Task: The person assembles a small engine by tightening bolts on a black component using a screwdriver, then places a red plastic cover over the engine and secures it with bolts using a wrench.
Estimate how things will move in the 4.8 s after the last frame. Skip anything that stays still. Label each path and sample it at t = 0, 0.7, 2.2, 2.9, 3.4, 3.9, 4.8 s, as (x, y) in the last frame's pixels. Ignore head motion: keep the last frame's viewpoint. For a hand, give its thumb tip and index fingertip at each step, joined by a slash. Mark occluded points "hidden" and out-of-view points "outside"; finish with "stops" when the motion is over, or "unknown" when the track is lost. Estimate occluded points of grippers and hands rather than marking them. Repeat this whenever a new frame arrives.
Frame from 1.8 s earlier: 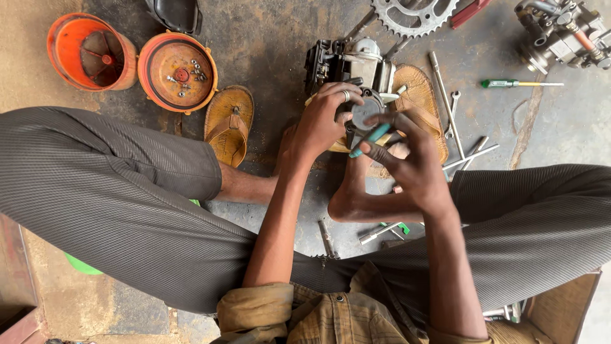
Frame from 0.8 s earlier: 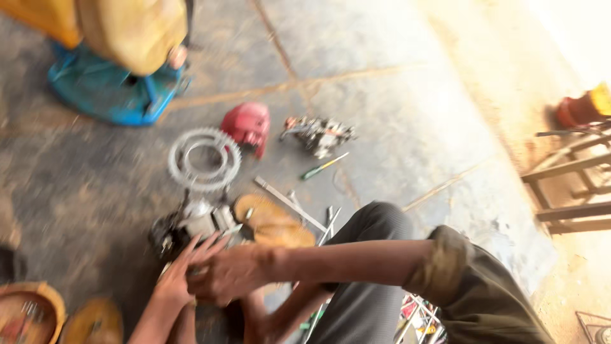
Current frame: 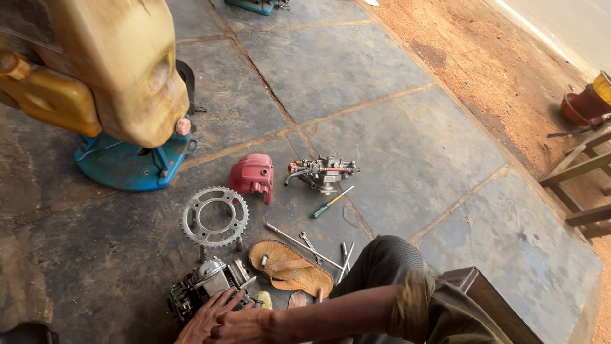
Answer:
small engine with yellowish tank: (214, 296) (217, 282) (229, 291) (230, 288) (229, 290) (231, 292) (234, 295)
left hand: (233, 317)/(252, 300) (241, 323)/(244, 286) outside/(267, 293) outside/(267, 290) outside/(268, 290) outside/(270, 292) (271, 341)/(266, 277)
right hand: (234, 343)/(229, 332) (219, 329)/(216, 319) (286, 300)/(281, 299) (289, 304)/(286, 303) (286, 298)/(290, 293) (281, 308)/(273, 310) (281, 311)/(275, 309)

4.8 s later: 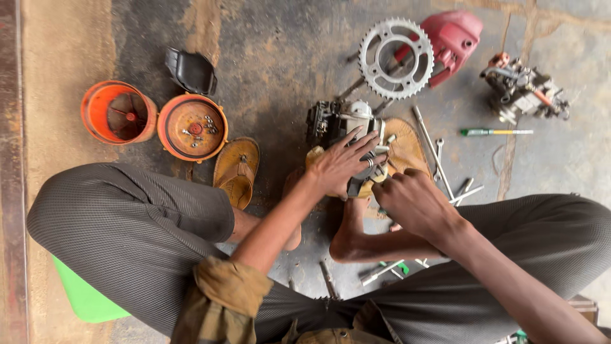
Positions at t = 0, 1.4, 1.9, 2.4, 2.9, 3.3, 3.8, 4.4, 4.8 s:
small engine with yellowish tank: (347, 143) (346, 138) (348, 134) (351, 134) (352, 152) (344, 157) (339, 140) (323, 151) (329, 150)
left hand: (352, 201)/(387, 151) (344, 191)/(357, 138) (344, 193)/(356, 136) (342, 196)/(354, 143) (344, 207)/(357, 145) (358, 149)/(346, 132) (318, 112)/(315, 121) (285, 132)/(280, 146) (295, 133)/(272, 139)
right hand: (391, 190)/(386, 184) (380, 146)/(375, 146) (369, 157)/(367, 141) (366, 162)/(369, 151) (418, 181)/(407, 162) (529, 214)/(526, 185) (428, 193)/(428, 180) (417, 123)/(418, 118) (368, 177)/(381, 140)

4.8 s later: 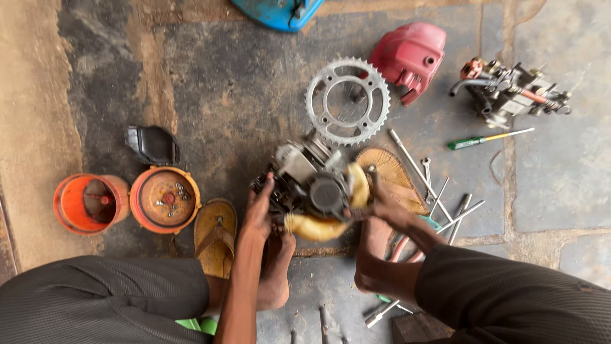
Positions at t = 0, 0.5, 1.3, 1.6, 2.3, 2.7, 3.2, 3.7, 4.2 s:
small engine with yellowish tank: (310, 188) (318, 184) (309, 185) (314, 167) (331, 176) (326, 188) (324, 186) (318, 189) (317, 192)
red plastic engine cover: (410, 57) (410, 57) (406, 46) (403, 54) (405, 140) (352, 170) (349, 164) (346, 168) (352, 166)
left hand: (272, 178)/(257, 183) (296, 192)/(279, 172) (288, 198)/(274, 176) (303, 174)/(289, 154) (311, 176)/(296, 158) (302, 171)/(294, 162) (301, 169)/(292, 160) (299, 165)/(292, 156) (297, 166)/(290, 153)
right hand: (349, 216)/(364, 168) (354, 225)/(368, 180) (406, 84)/(421, 5) (401, 78)/(416, 12) (403, 168)/(427, 83) (343, 193)/(382, 137) (349, 172)/(381, 129) (371, 163)/(382, 132) (375, 145)/(380, 129)

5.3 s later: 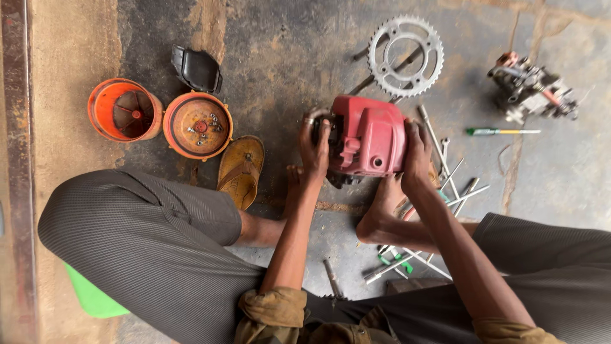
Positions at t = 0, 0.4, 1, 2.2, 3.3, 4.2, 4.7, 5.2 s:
small engine with yellowish tank: (340, 151) (338, 147) (337, 137) (331, 147) (334, 148) (336, 144) (335, 145) (329, 146)
left hand: (324, 123)/(325, 113) (326, 124)/(320, 109) (357, 163)/(337, 131) (343, 149)/(329, 123) (338, 148)/(325, 124) (346, 148)/(328, 135) (347, 150)/(327, 136) (340, 152)/(326, 134)
right hand: (411, 125)/(402, 122) (410, 134)/(402, 133) (414, 133)/(405, 133) (408, 127)/(400, 130) (381, 108)/(403, 90) (376, 98)/(378, 95) (386, 106)/(391, 90) (380, 94)/(385, 82)

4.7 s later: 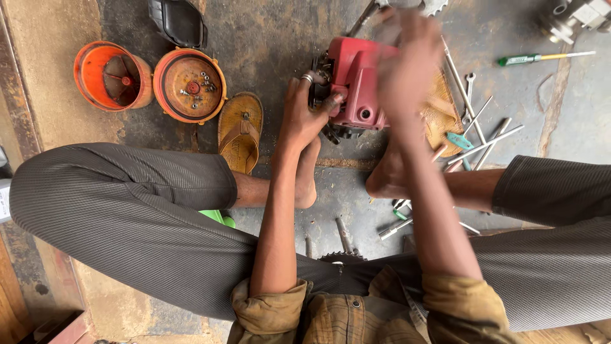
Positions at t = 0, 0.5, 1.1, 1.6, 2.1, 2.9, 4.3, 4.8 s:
small engine with yellowish tank: (329, 91) (323, 93) (321, 92) (321, 94) (319, 96) (318, 96) (317, 93) (311, 90)
red plastic engine cover: (363, 82) (355, 83) (360, 79) (359, 81) (355, 81) (350, 82) stops
left hand: (342, 96)/(320, 81) (336, 98)/(320, 79) (306, 121)/(301, 109) (346, 135)/(320, 108) (347, 138)/(320, 111) (346, 139)/(317, 111) (348, 135)/(315, 105) (345, 124)/(315, 106)
right hand: (383, 36)/(390, 14) (367, 18)/(374, 2) (344, 59)/(355, 41) (336, 61)/(350, 41) (334, 62)/(344, 43) (334, 41)/(344, 20) (355, 42)/(352, 49) (333, 46)/(344, 38)

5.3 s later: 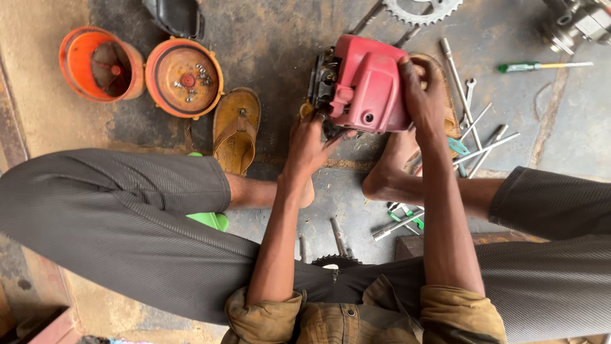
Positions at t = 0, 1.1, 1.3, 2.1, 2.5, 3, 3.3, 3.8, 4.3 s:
small engine with yellowish tank: (327, 91) (325, 89) (324, 85) (332, 80) (330, 77) (327, 80) (329, 81) (318, 84) (325, 92)
red plastic engine cover: (372, 84) (369, 86) (370, 82) (375, 80) (381, 76) (374, 79) (380, 82) (364, 83) (359, 77)
left hand: (357, 134)/(334, 112) (363, 127)/(337, 116) (364, 126)/(335, 131) (371, 123)/(347, 112) (368, 121)/(346, 110) (361, 128)/(343, 113) (367, 127)/(344, 106) (356, 124)/(329, 98) (341, 117)/(327, 98)
right hand: (407, 61)/(412, 59) (416, 58)/(414, 61) (415, 53)/(411, 58) (407, 30)/(422, 11) (455, 26)/(436, 32) (424, 35)/(428, 49) (457, 18)/(452, 39) (412, 59)/(404, 61) (391, 61)/(395, 68)

